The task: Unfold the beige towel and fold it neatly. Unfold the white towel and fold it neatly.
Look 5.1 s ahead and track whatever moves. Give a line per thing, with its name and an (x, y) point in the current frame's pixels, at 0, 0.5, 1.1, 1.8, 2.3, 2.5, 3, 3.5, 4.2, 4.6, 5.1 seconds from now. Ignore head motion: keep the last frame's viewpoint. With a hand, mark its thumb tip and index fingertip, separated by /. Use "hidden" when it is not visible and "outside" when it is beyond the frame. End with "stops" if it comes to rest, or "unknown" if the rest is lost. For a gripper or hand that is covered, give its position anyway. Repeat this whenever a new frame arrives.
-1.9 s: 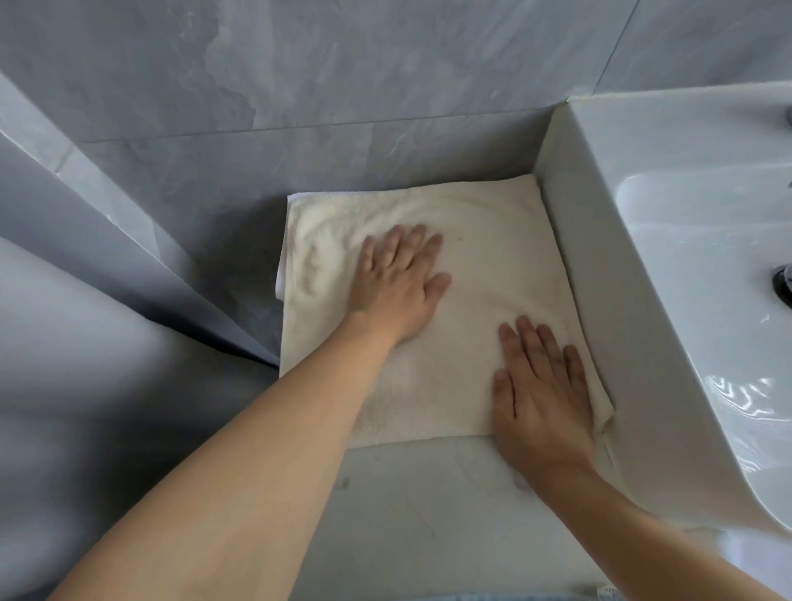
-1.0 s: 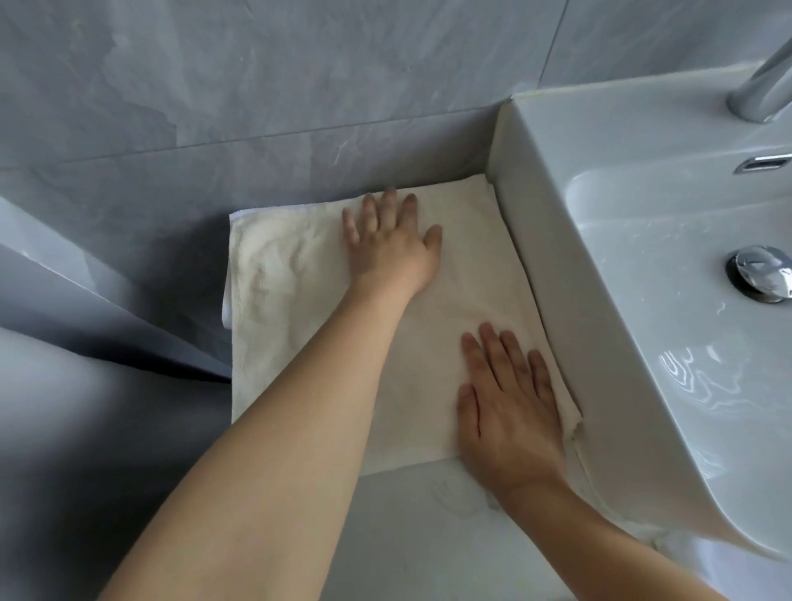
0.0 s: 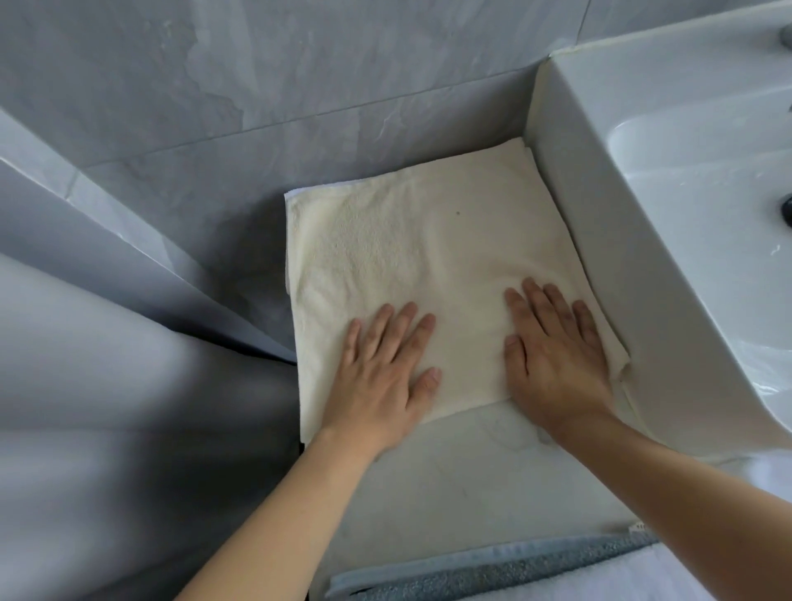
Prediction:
beige towel: (445, 285) (446, 287) (438, 293) (429, 302) (437, 266) (435, 258) (427, 264) (426, 241) (434, 248) stops
left hand: (435, 369)/(427, 315) (433, 380)/(418, 322) (377, 417)/(397, 356) (321, 380)/(338, 383) (298, 233)/(291, 250) (292, 226)/(293, 234) (388, 294)/(375, 262) (387, 269)/(373, 231) (645, 494)/(608, 410) outside outside
right hand: (515, 335)/(514, 290) (514, 335)/(512, 290) (491, 412)/(488, 324) (560, 319)/(539, 316) (531, 190)/(523, 185) (517, 179)/(512, 173) (470, 256)/(478, 214) (472, 238)/(482, 196) (758, 532)/(704, 466) outside outside

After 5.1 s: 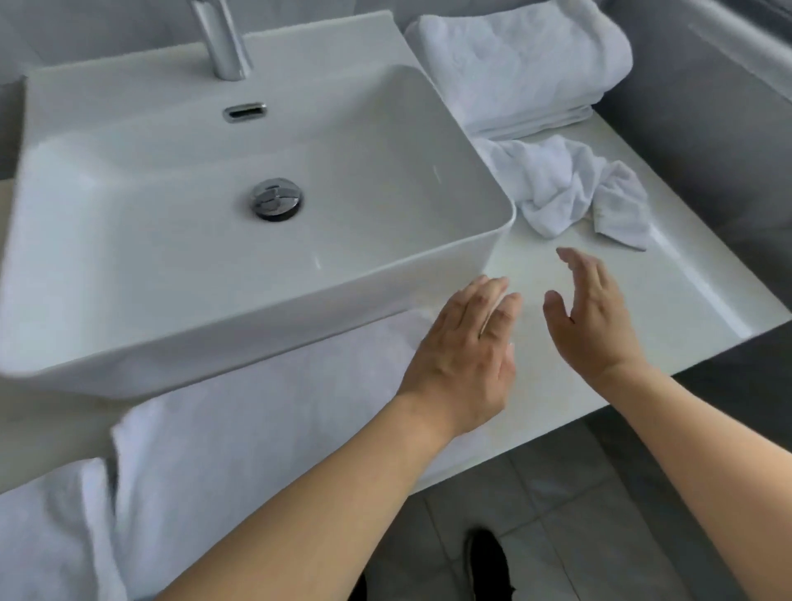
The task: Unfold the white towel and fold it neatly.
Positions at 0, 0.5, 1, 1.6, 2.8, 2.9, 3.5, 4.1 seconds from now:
white towel with gold lettering: (567, 186) (553, 181) (555, 202) (576, 210) outside outside outside outside
left hand: (501, 344)/(508, 298) (571, 203)/(538, 165) (567, 237)/(543, 197) (575, 235)/(555, 209) outside outside outside outside
right hand: (551, 293)/(561, 252) (600, 220)/(641, 184) (613, 212)/(618, 215) (626, 224)/(639, 208) outside outside outside/(2, 332) outside/(7, 328)

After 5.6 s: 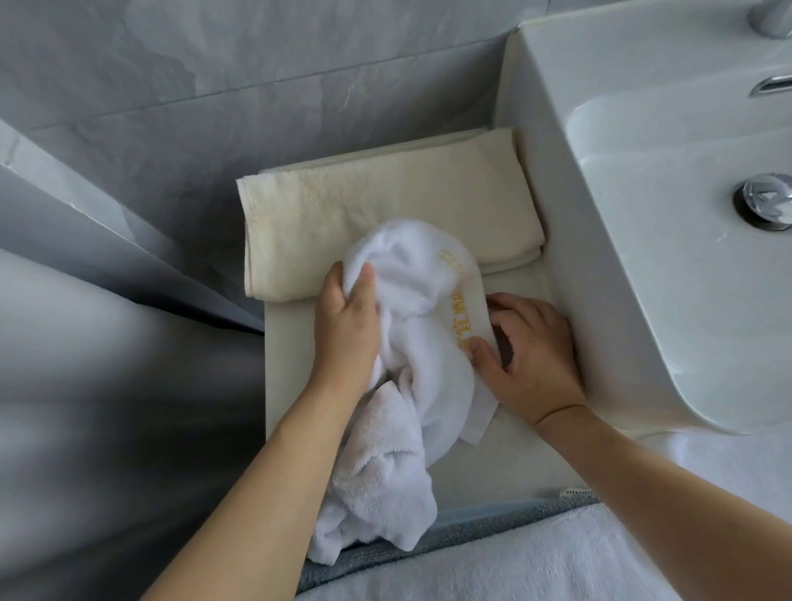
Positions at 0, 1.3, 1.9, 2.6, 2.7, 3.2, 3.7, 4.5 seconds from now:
white towel with gold lettering: (402, 378) (352, 396) (406, 250) (404, 272) (407, 271) (416, 272) (410, 275) (406, 311)
left hand: (365, 261)/(383, 262) (248, 317)/(266, 317) (228, 201)/(243, 203) (286, 242)/(270, 229) (287, 242)/(271, 230) (294, 242)/(266, 226) (409, 376)/(407, 391) (328, 383)/(358, 375)
right hand: (473, 340)/(481, 325) (474, 342)/(464, 341) (534, 102)/(538, 91) (466, 205)/(491, 155) (467, 248)/(474, 204) (490, 316)/(482, 304) (485, 311)/(483, 310) (549, 414)/(528, 420)

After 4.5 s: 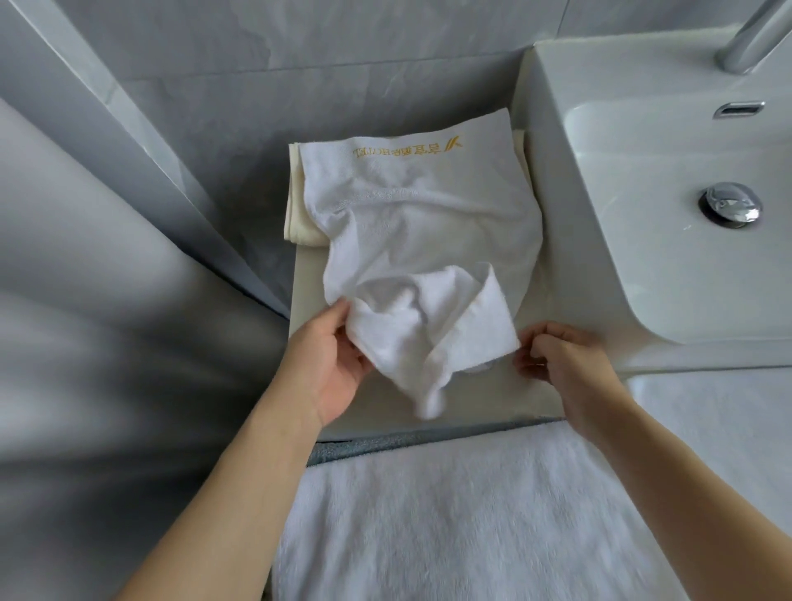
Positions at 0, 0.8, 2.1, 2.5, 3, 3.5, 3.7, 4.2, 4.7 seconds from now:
white towel with gold lettering: (423, 248) (424, 270) (455, 431) (460, 417) (439, 367) (432, 331) (427, 330) (417, 322) (437, 314)
left hand: (352, 299)/(376, 298) (325, 356)/(313, 342) (272, 506)/(294, 470) (313, 536)/(288, 506) (304, 329)/(300, 332) (372, 197)/(342, 166) (322, 195)/(297, 198) (295, 190)/(283, 185) (504, 195)/(494, 163)
right hand: (532, 349)/(514, 348) (532, 315)/(510, 297) (665, 475)/(677, 528) (592, 445)/(573, 456) (472, 277)/(479, 232) (470, 295)/(470, 252) (475, 292)/(476, 248) (484, 288)/(501, 235) (480, 295)/(481, 266)

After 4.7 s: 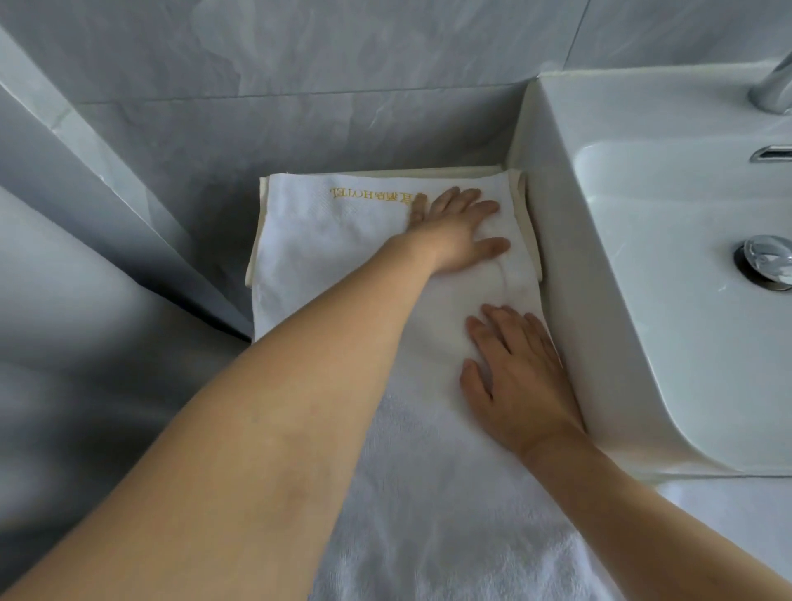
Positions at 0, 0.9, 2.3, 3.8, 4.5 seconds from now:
white towel with gold lettering: (421, 378) (421, 360) (425, 363) (412, 404) (414, 425)
left hand: (502, 241)/(491, 204) (492, 179)/(497, 164) (495, 165)/(510, 155) (357, 409)/(332, 347) (365, 380)/(343, 323)
right hand: (471, 363)/(474, 324) (468, 370)/(460, 328) (465, 373)/(449, 339) (470, 355)/(477, 302) (447, 403)/(453, 343)

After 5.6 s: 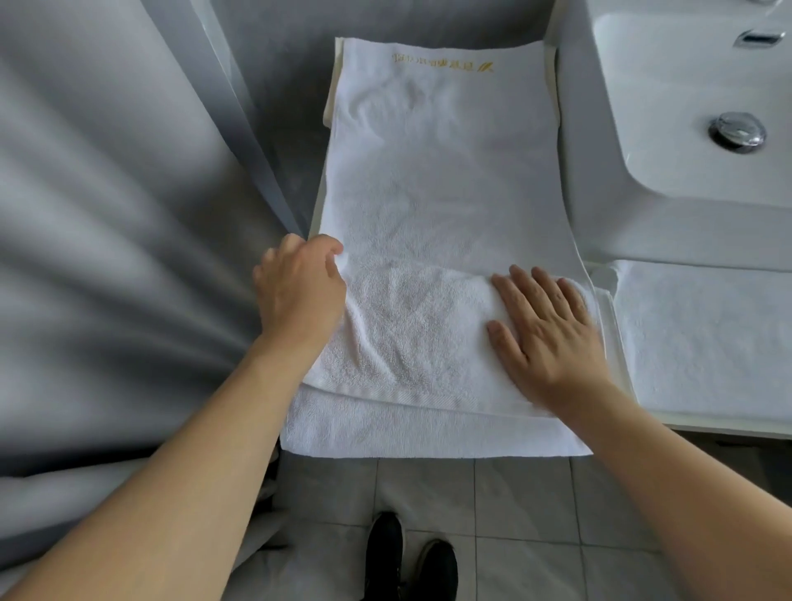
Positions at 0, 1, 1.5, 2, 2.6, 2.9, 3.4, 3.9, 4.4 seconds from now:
white towel with gold lettering: (445, 223) (464, 189) (445, 150) (452, 137) (449, 143) (449, 148) (451, 139) (444, 132) (445, 129)
left hand: (320, 251)/(335, 238) (333, 210)/(328, 230) (332, 103)/(329, 126) (341, 42)/(346, 62) (338, 30)/(339, 48) (350, 22)/(348, 53) (402, 32)/(395, 11) (412, 85)/(404, 63) (424, 153)/(421, 110)
right hand: (496, 320)/(504, 280) (558, 262)/(547, 268) (547, 92)/(537, 90) (535, 40)/(537, 34) (485, 46)/(494, 37) (453, 72)/(456, 52) (459, 70)/(464, 47) (490, 67)/(501, 51) (469, 146)/(480, 104)

